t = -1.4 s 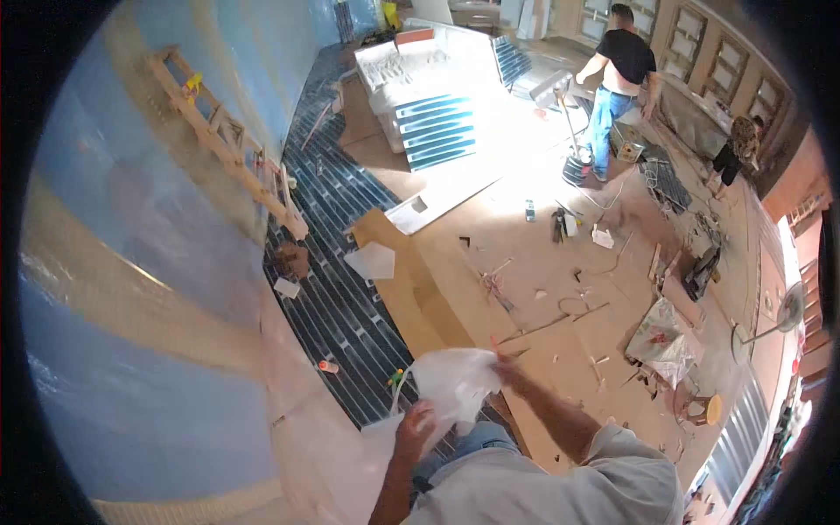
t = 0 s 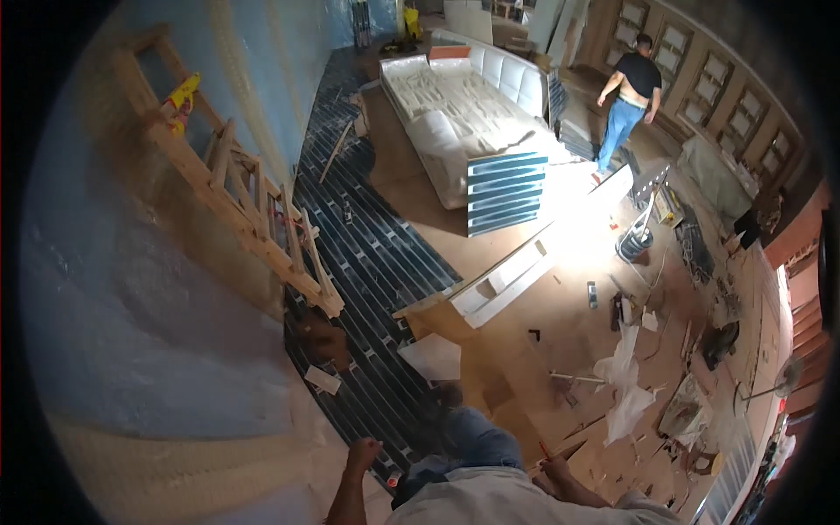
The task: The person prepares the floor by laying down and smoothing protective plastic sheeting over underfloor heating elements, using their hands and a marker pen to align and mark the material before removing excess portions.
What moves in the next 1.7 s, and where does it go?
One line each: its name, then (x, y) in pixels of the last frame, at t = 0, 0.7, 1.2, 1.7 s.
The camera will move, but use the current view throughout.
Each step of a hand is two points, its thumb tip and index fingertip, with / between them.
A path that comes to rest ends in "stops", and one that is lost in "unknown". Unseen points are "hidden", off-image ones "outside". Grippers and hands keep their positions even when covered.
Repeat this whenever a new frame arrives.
red marker pen: (545, 450) (505, 297) (484, 213) (465, 146)
left hand: (383, 444)/(375, 448) (325, 81)/(330, 83) (298, 52)/(308, 52) (335, 18)/(342, 15)
right hand: (545, 461)/(544, 466) (500, 308)/(499, 314) (479, 278)/(482, 282) (460, 154)/(465, 155)

